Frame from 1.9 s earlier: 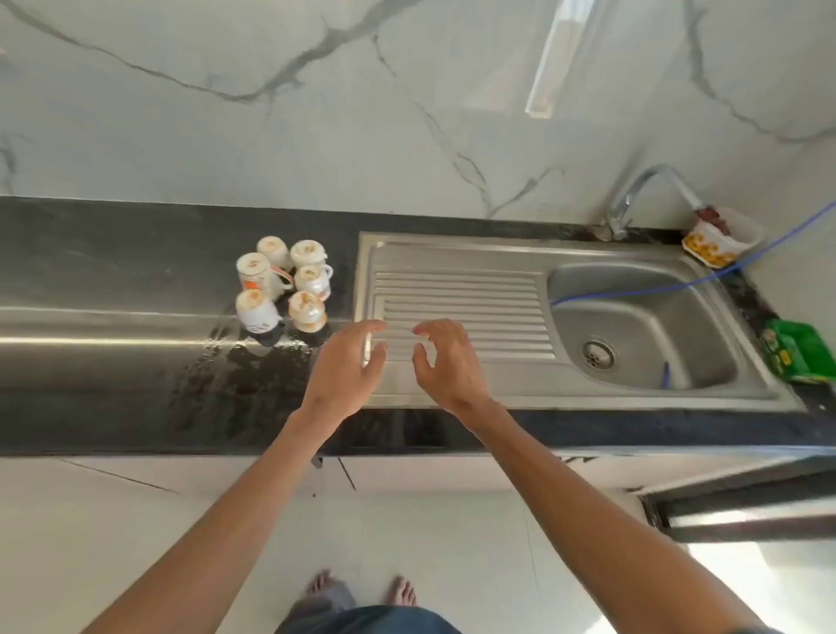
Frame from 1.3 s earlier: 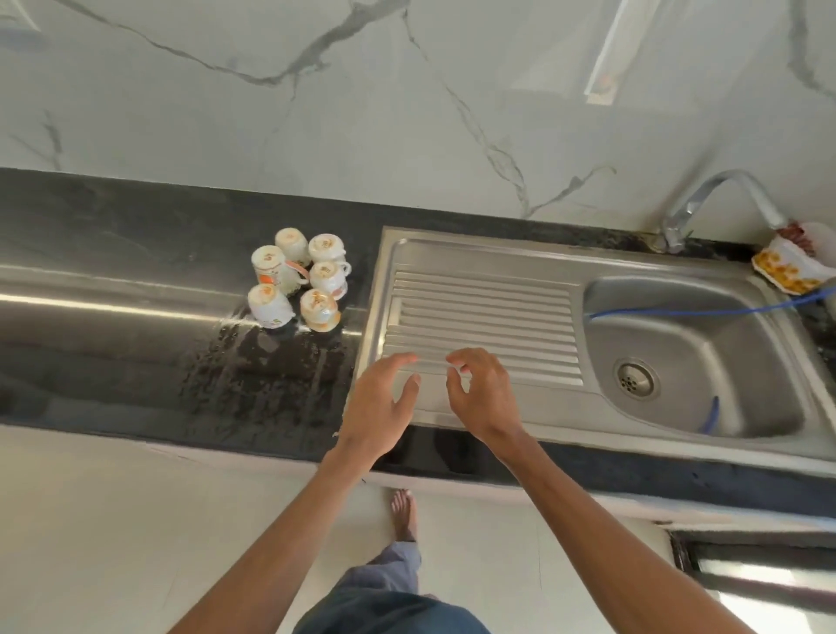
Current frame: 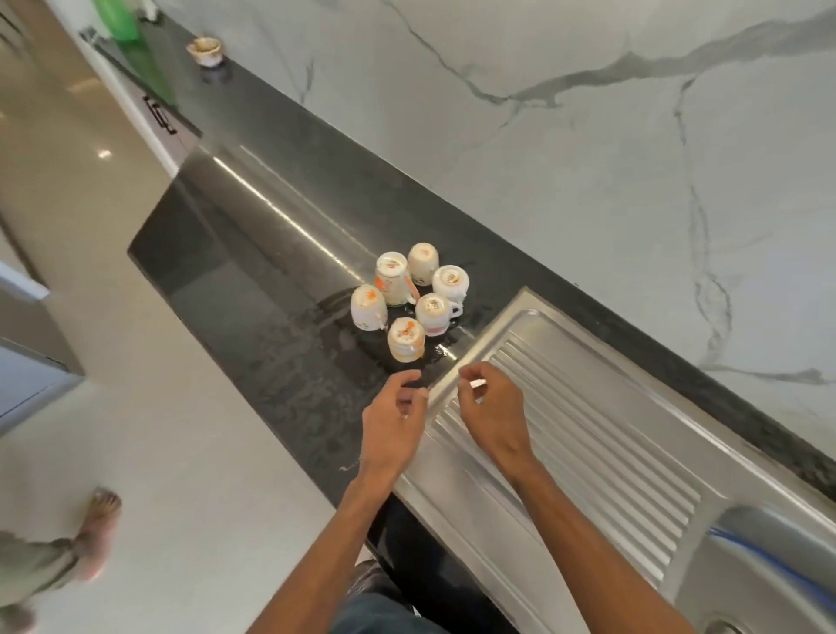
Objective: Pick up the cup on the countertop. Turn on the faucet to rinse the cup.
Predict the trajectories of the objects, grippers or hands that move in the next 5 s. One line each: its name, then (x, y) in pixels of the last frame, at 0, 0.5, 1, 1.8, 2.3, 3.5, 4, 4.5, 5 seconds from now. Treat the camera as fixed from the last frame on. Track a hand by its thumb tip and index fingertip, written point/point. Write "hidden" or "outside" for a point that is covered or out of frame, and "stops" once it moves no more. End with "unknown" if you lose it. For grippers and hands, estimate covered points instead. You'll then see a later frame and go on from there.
small white cup with orange pattern: (406, 339) (406, 339) (406, 338) (410, 342) (473, 382) outside outside outside outside
left hand: (424, 389)/(419, 372) (381, 346)/(377, 329) (376, 343)/(382, 327) (386, 349)/(395, 331) (444, 384)/(459, 364) outside outside outside outside
right hand: (464, 379)/(460, 370) (436, 347)/(436, 337) (393, 356)/(420, 329) (392, 349)/(420, 329) (451, 385)/(483, 376) outside outside outside outside

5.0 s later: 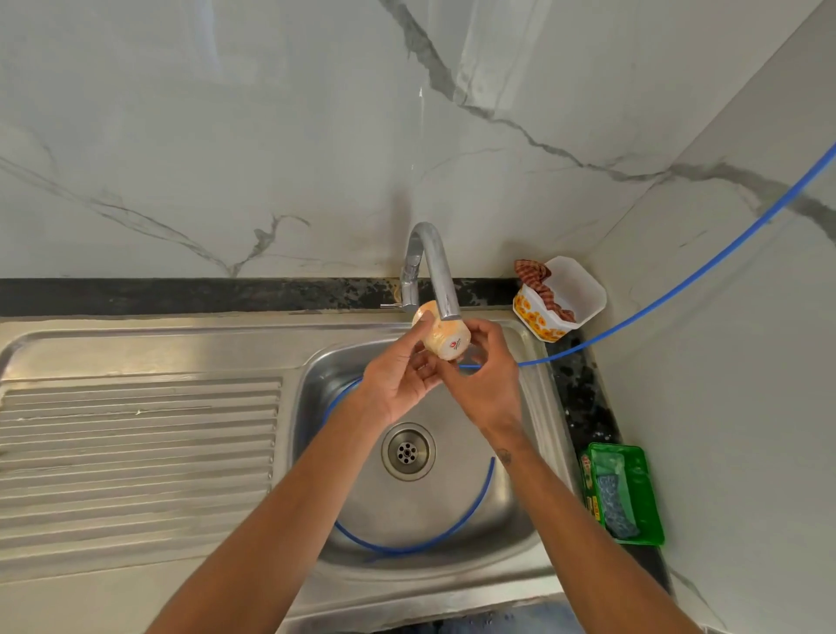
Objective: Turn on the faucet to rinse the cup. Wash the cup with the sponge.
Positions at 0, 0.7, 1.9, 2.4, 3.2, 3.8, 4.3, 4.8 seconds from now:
small white cup with orange pattern: (443, 332) (428, 332) (416, 420) (436, 440) (481, 473) (455, 461) (462, 464) (471, 466)
blue-grey scrub sponge: (615, 505) (615, 505) (611, 498) (614, 487) (575, 474) (471, 459) (455, 463) (493, 449)
left hand: (436, 322)/(442, 338) (415, 324)/(431, 330) (409, 382)/(420, 418) (479, 444)/(436, 424) (502, 512)/(489, 461) (486, 483)/(471, 463) (466, 476)/(467, 476) (497, 498)/(464, 441)
right hand: (431, 360)/(463, 324) (440, 347)/(440, 334) (628, 497)/(612, 481) (602, 485)/(607, 495) (565, 464)/(579, 443) (474, 468)/(467, 449) (472, 483)/(462, 455) (453, 449)/(465, 427)

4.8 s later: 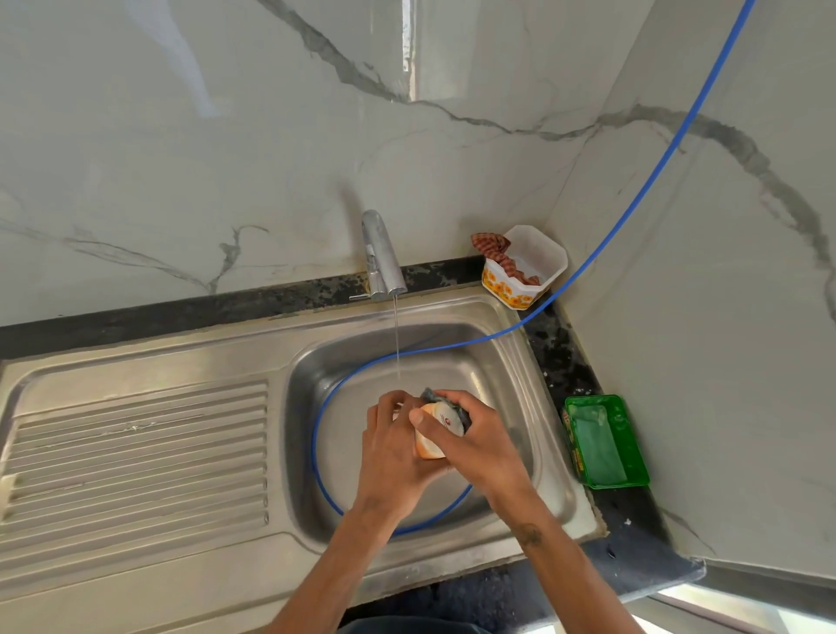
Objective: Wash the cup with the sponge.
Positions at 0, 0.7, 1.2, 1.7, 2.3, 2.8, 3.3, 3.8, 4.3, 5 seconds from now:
small white cup with orange pattern: (438, 429) (446, 434) (432, 439) (467, 409) (426, 412) (422, 427) (415, 452) (393, 452) (400, 466) (401, 458)
blue-grey scrub sponge: (451, 407) (469, 415) (442, 416) (462, 447) (448, 442) (435, 415) (420, 434) (403, 454) (409, 468) (435, 456)
left hand: (466, 455)/(434, 408) (426, 427)/(437, 425) (427, 411)/(441, 413) (445, 407)/(457, 397) (436, 396)/(442, 401) (444, 442)/(442, 408) (417, 491)/(426, 458) (404, 457)/(401, 423) (402, 475)/(413, 431) (430, 493)/(428, 467)
right hand: (413, 412)/(428, 393) (446, 420)/(453, 411) (446, 466)/(432, 418) (449, 441)/(434, 418) (431, 416)/(415, 435) (431, 419)/(428, 433) (481, 475)/(410, 461) (386, 430)/(368, 440) (389, 422)/(373, 451) (460, 466)/(440, 452)

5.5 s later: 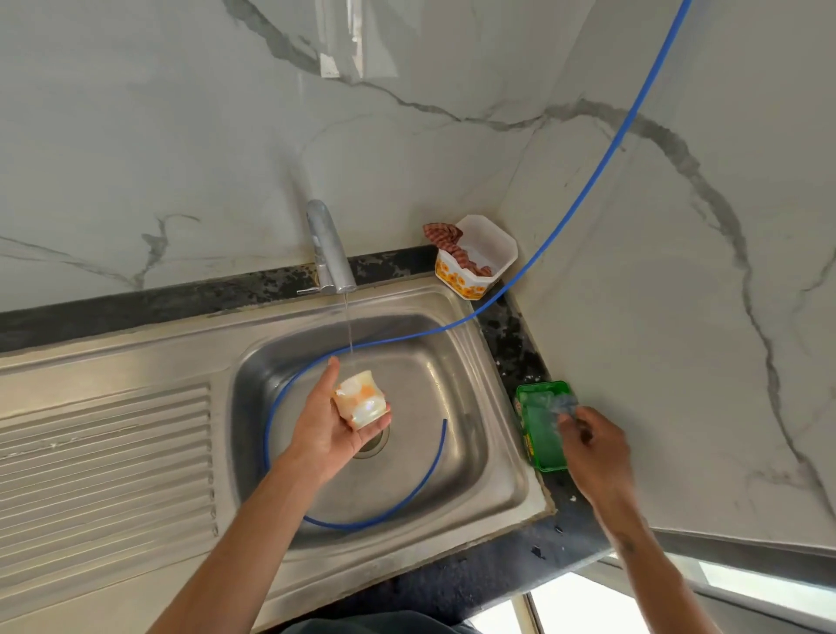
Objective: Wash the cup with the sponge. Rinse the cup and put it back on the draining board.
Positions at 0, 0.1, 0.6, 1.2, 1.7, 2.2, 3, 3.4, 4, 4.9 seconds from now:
small white cup with orange pattern: (359, 399) (356, 395) (336, 350) (328, 351) (332, 338) (338, 313) (345, 306) (343, 324) (334, 332) (351, 308)
blue-grey scrub sponge: (563, 410) (559, 410) (542, 411) stops
left hand: (342, 363)/(371, 384) (341, 374)/(364, 383) (329, 341)/(339, 326) (324, 337)/(331, 324) (333, 308)/(348, 307) (326, 293)/(357, 306) (357, 303)/(337, 280) (332, 309)/(355, 316) (327, 312)/(347, 317) (375, 313)/(347, 288)
right hand: (562, 414)/(555, 426) (562, 418)/(552, 425) (367, 341)/(352, 328) (353, 328)/(341, 312) (351, 359)/(320, 344) (329, 311)/(334, 298) (352, 308)/(339, 314) (331, 309)/(331, 314) (347, 354)/(329, 328) (358, 310)/(342, 315)

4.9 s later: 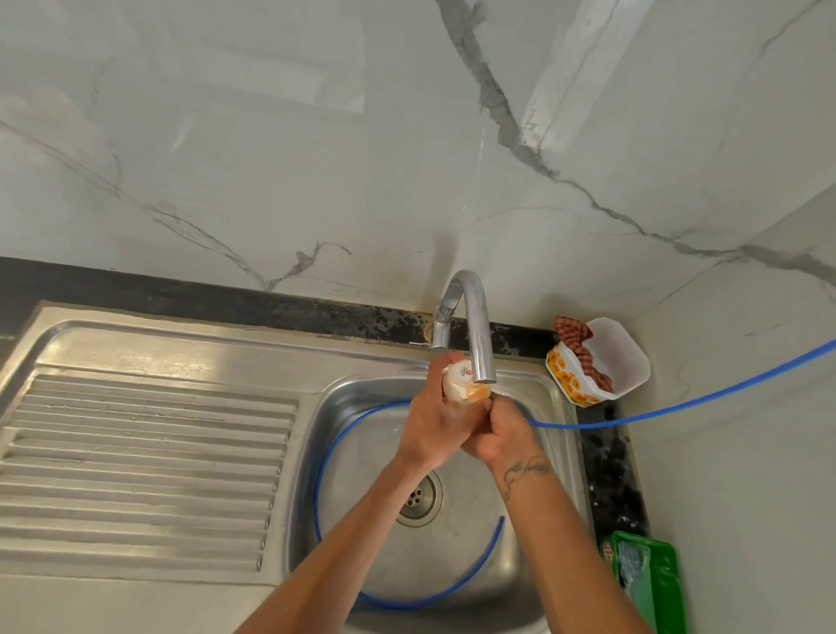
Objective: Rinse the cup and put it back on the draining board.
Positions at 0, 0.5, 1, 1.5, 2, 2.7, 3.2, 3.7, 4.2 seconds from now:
small white cup with orange pattern: (464, 384) (451, 387) (437, 391) (433, 387) (444, 387) (456, 451) (390, 501) (121, 407) (73, 395)
left hand: (490, 401)/(467, 363) (471, 368)/(460, 370) (457, 361)/(457, 394) (420, 348)/(436, 365) (426, 362)/(451, 387) (477, 495)/(456, 429) (410, 539)/(389, 470) (120, 427)/(101, 385) (72, 414)/(61, 376)
right hand: (468, 387)/(449, 385) (468, 370)/(452, 376) (445, 419)/(440, 399) (437, 424)/(419, 384) (454, 413)/(438, 407) (463, 465)/(438, 452) (400, 516)/(389, 518) (106, 412)/(109, 415) (59, 410)/(62, 407)

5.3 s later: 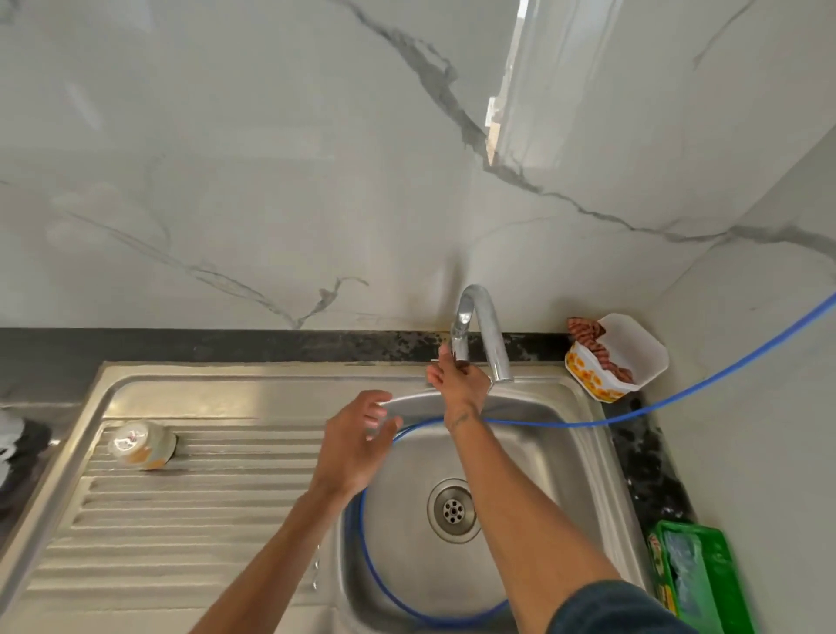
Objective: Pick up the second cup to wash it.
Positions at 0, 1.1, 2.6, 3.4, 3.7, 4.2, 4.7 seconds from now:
white handled cup with pink pattern: outside outside (178, 512) (474, 400) (488, 405) (479, 414) (443, 484)
blue-grey scrub sponge: (684, 567) (684, 567) (684, 567) (684, 567) (684, 567) (684, 567) (680, 551)
left hand: (400, 421)/(391, 400) (29, 503)/(47, 499) (150, 535)/(157, 485) (462, 394)/(474, 415) (472, 394)/(478, 414) (511, 417)/(473, 397) (457, 452)/(452, 465)
right hand: (437, 351)/(443, 365) (60, 500)/(67, 490) (210, 515)/(208, 521) (497, 427)/(495, 424) (508, 433)/(506, 429) (618, 489)/(611, 477) (674, 553)/(670, 559)

